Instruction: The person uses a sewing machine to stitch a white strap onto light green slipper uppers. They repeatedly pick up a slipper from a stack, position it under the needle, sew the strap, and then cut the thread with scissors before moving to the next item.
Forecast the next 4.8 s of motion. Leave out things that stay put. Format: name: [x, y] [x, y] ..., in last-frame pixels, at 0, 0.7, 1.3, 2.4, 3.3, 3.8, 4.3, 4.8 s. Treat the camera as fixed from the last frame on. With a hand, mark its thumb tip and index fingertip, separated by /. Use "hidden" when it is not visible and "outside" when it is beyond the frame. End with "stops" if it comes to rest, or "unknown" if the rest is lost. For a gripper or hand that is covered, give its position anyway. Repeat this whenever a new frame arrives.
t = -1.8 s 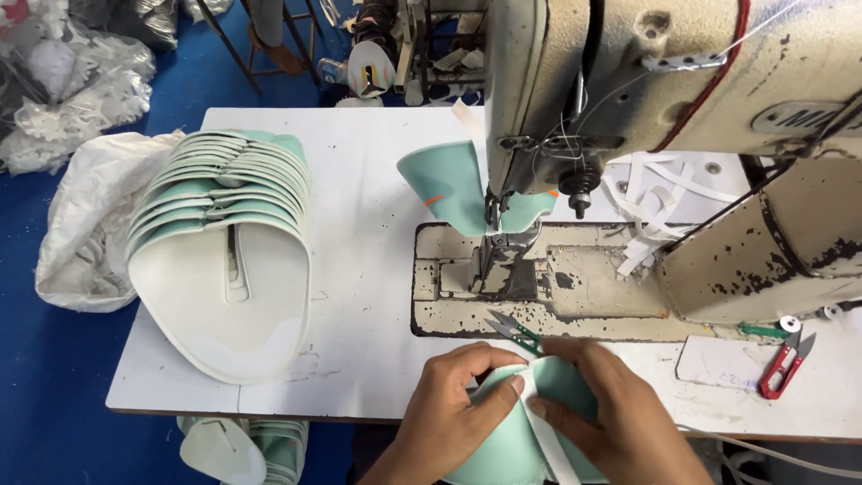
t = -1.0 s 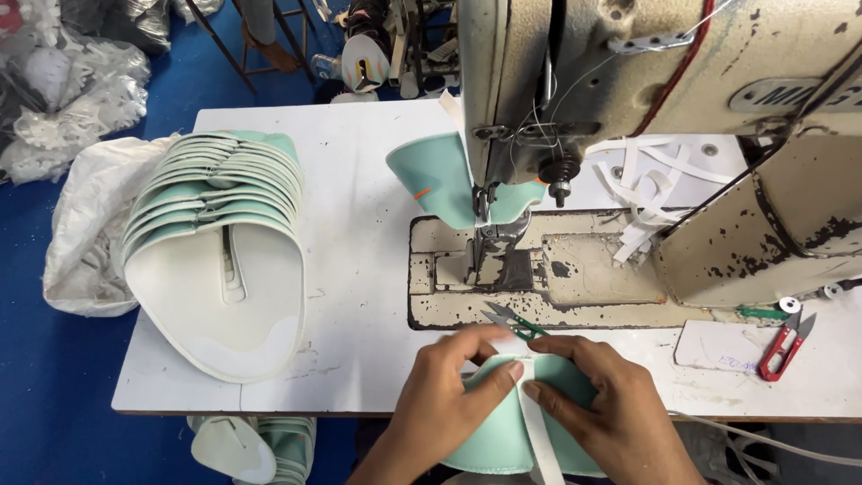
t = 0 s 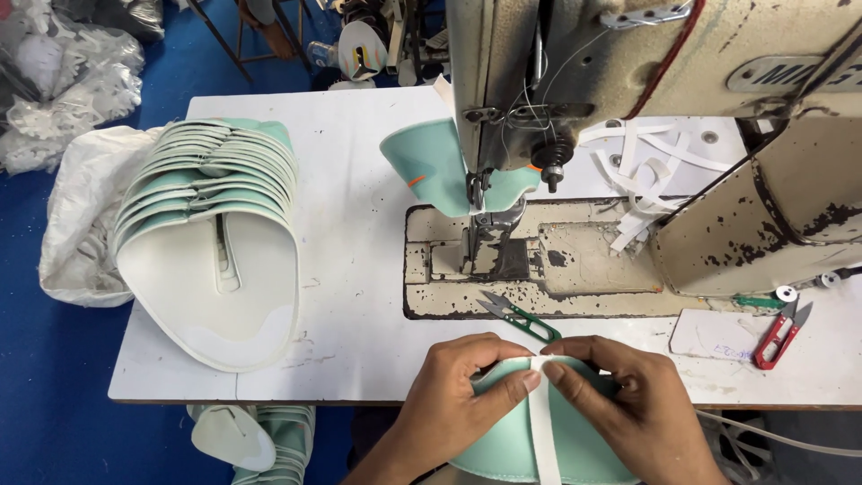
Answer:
light green slipper upper: [535, 426] [497, 305] [496, 301] [505, 300] [514, 290] [514, 289] [515, 289] [509, 279]
white strap: [541, 424] [502, 307] [501, 297] [499, 294] [490, 281] [488, 287] [473, 295] [483, 274]
left hand: [535, 378]/[532, 363] [481, 244]/[480, 245] [479, 234]/[476, 236] [485, 245]/[482, 233] [458, 291]/[432, 233] [459, 300]/[484, 264] [464, 282]/[465, 246] [479, 283]/[477, 252]
right hand: [555, 371]/[551, 356] [502, 247]/[531, 220] [494, 234]/[522, 228] [827, 254]/outside [516, 267]/[512, 239] [524, 284]/[514, 268] [525, 279]/[502, 272] [516, 277]/[488, 270]

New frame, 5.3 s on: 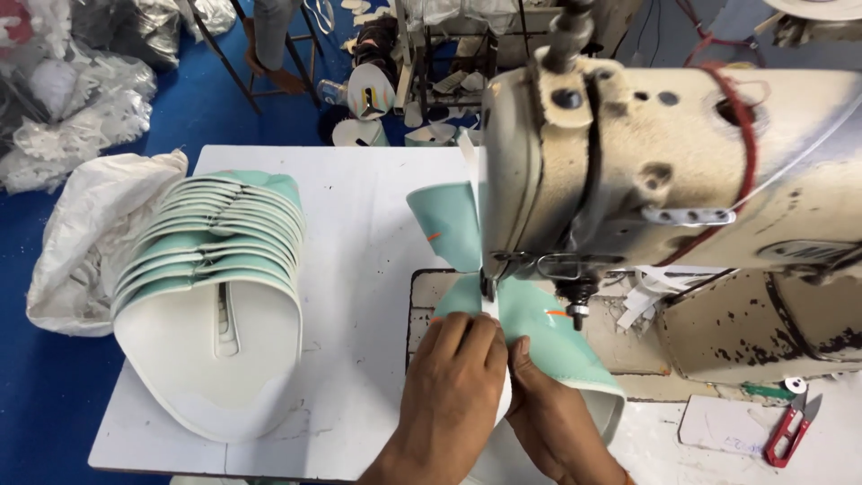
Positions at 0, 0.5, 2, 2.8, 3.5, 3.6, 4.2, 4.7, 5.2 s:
light green slipper upper: [532, 350] [538, 357] [541, 374] [564, 332] [562, 326] [559, 325] [557, 323] [559, 330] [520, 292]
white strap: [501, 344] [499, 368] [530, 354] [534, 306] [535, 299] [535, 297] [533, 293] [538, 294] [502, 323]
green thread snips: hidden hidden hidden [537, 427] [537, 427] [537, 427] [537, 427] [537, 427] [521, 395]
left hand: [492, 360]/[497, 330] [481, 370]/[494, 327] [456, 311]/[468, 312] [501, 319]/[494, 314] [488, 302]/[493, 305] [487, 300]/[490, 305] [490, 298]/[490, 303] [494, 298]/[489, 302] [571, 458]/[558, 421]
right hand: [527, 339]/[499, 328] [532, 327]/[500, 333] [626, 319]/[572, 336] [508, 396]/[532, 298] [506, 377]/[526, 300] [502, 376]/[523, 294] [500, 373]/[529, 292] [507, 379]/[533, 295] [559, 402]/[571, 377]

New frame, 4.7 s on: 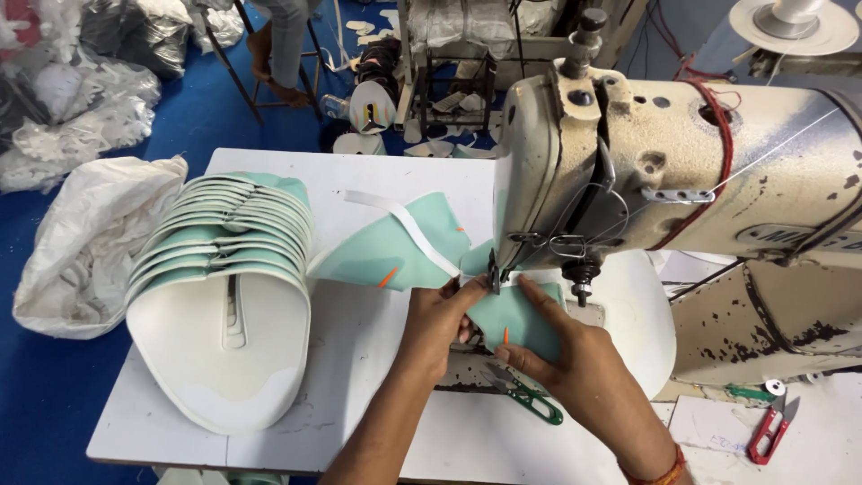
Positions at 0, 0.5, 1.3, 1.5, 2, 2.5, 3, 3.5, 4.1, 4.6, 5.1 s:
light green slipper upper: [393, 248] [393, 248] [373, 384] [364, 360] [355, 120] hidden hidden hidden hidden hidden hidden
light green slipper upper: [545, 313] [511, 278] [511, 278] [511, 278] [488, 288] [471, 274] [464, 263] [461, 242] [455, 249] [459, 263] [459, 263]
light green slipper upper: [220, 344] [220, 344] [220, 344] [220, 344] [220, 344] [220, 344] [220, 344] [220, 344] [220, 344] [183, 353] [249, 369]
white strap: [528, 276] [493, 303] [493, 303] [493, 303] [472, 308] [488, 288] [490, 288] [490, 247] [485, 238] [468, 252] [468, 252]
green thread snips: [528, 396] [512, 370] [489, 333] [488, 380] [518, 385] stops
left hand: [487, 279]/[482, 283] [553, 420]/[543, 388] [465, 357]/[465, 347] [405, 355]/[411, 326] [438, 292]/[464, 314] [483, 307]/[486, 321] [480, 300]/[486, 316] [478, 275]/[482, 294] [477, 279]/[486, 298] [276, 353]/[218, 318] [332, 384]/[292, 325]
right hand: [496, 351]/[523, 277] [543, 389]/[555, 366] [494, 343]/[484, 364] [492, 379]/[494, 405] [516, 369]/[524, 329] [526, 364]/[502, 317] [548, 376]/[506, 306] [573, 339]/[554, 294] [755, 347]/[832, 356] [532, 448]/[529, 431] [486, 436]/[487, 423]

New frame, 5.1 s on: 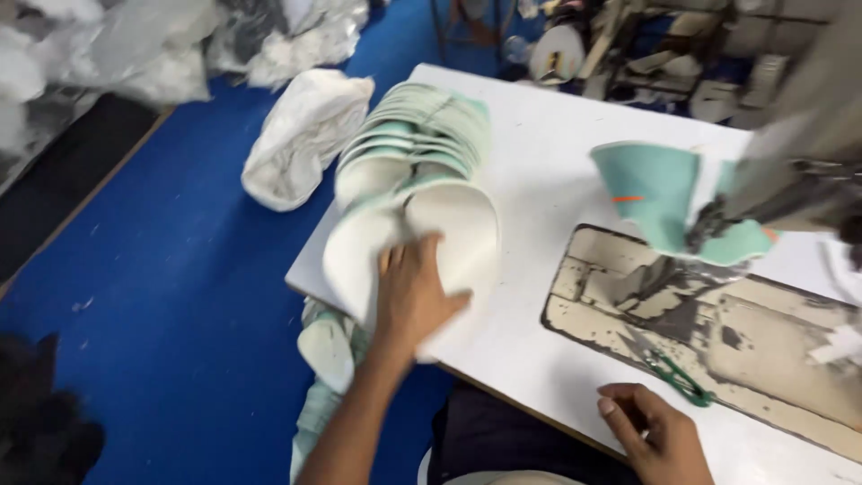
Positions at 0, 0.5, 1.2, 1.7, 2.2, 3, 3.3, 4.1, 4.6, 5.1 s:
light green slipper upper: [411, 263] [607, 378] [612, 440] [645, 462] [638, 476] [679, 412] [661, 426] [678, 432] outside outside
white strap: hidden hidden hidden hidden hidden outside [849, 412] outside outside outside
bunch of white straps: [842, 303] [842, 303] outside outside outside stops
left hand: [470, 301]/[449, 236] [577, 436]/[590, 422] [568, 384]/[567, 360] [606, 413]/[610, 375] [580, 423]/[591, 373] [643, 367]/[660, 341] [644, 382]/[635, 352] [674, 369]/[654, 371] [688, 446]/[696, 433] [697, 450]/[706, 436]
right hand: [610, 399]/[611, 389] [683, 462]/[677, 415] [819, 237]/[852, 225] [768, 322]/[779, 303] [805, 218]/[832, 218] outside outside outside outside/[720, 470] [699, 469]/[739, 456]

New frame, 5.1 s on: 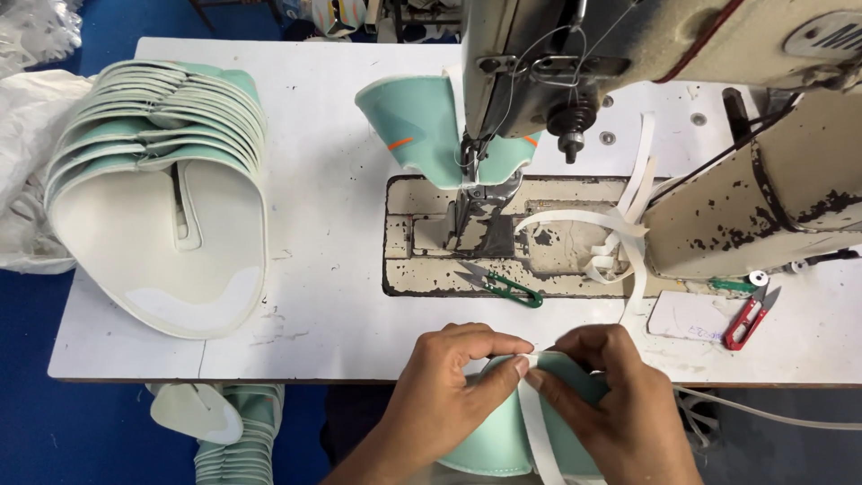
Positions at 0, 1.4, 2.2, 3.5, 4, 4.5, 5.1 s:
light green slipper upper: [519, 418] [475, 290] [484, 271] [487, 275] [483, 275] [508, 260] [508, 258]
white strap: [536, 428] [484, 309] [491, 273] [490, 279] [483, 264] [484, 238] [481, 245]
left hand: [524, 368]/[531, 352] [462, 235]/[462, 238] [465, 194]/[463, 196] [467, 207]/[465, 192] [462, 208]/[460, 194] [458, 246]/[461, 185] [473, 236]/[487, 202]
right hand: [541, 380]/[568, 355] [487, 236]/[518, 212] [486, 194]/[517, 193] [736, 182]/[756, 165] [758, 266]/[768, 273] [506, 234]/[489, 211] [509, 238]/[491, 222]

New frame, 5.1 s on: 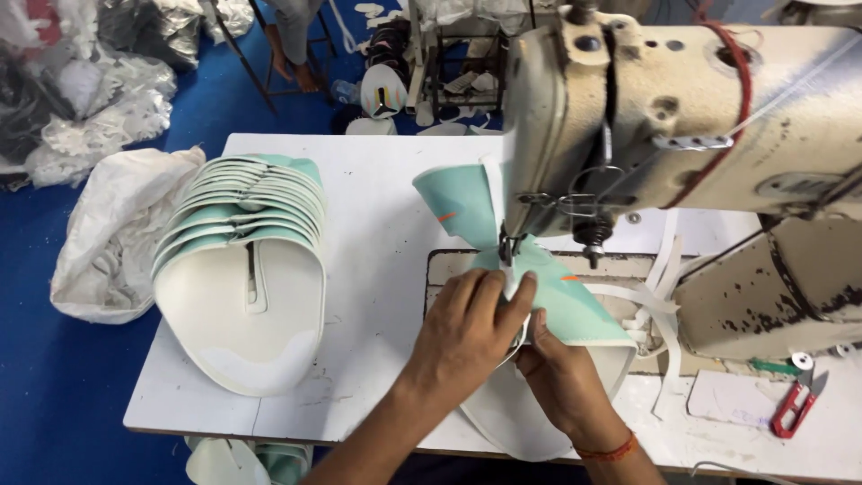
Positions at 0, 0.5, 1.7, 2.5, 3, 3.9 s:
white strap: [516, 317] [506, 324] [512, 339] [515, 336] [515, 337] [516, 323]
left hand: [509, 310]/[522, 280] [505, 296]/[505, 267] [497, 314]/[507, 286] [506, 315]/[509, 285] [499, 319]/[510, 277] [504, 330]/[511, 280]
right hand: [541, 311]/[523, 293] [547, 309]/[519, 298] [548, 311]/[525, 297] [534, 299]/[514, 289] [549, 282]/[518, 275] [572, 297]/[521, 302]

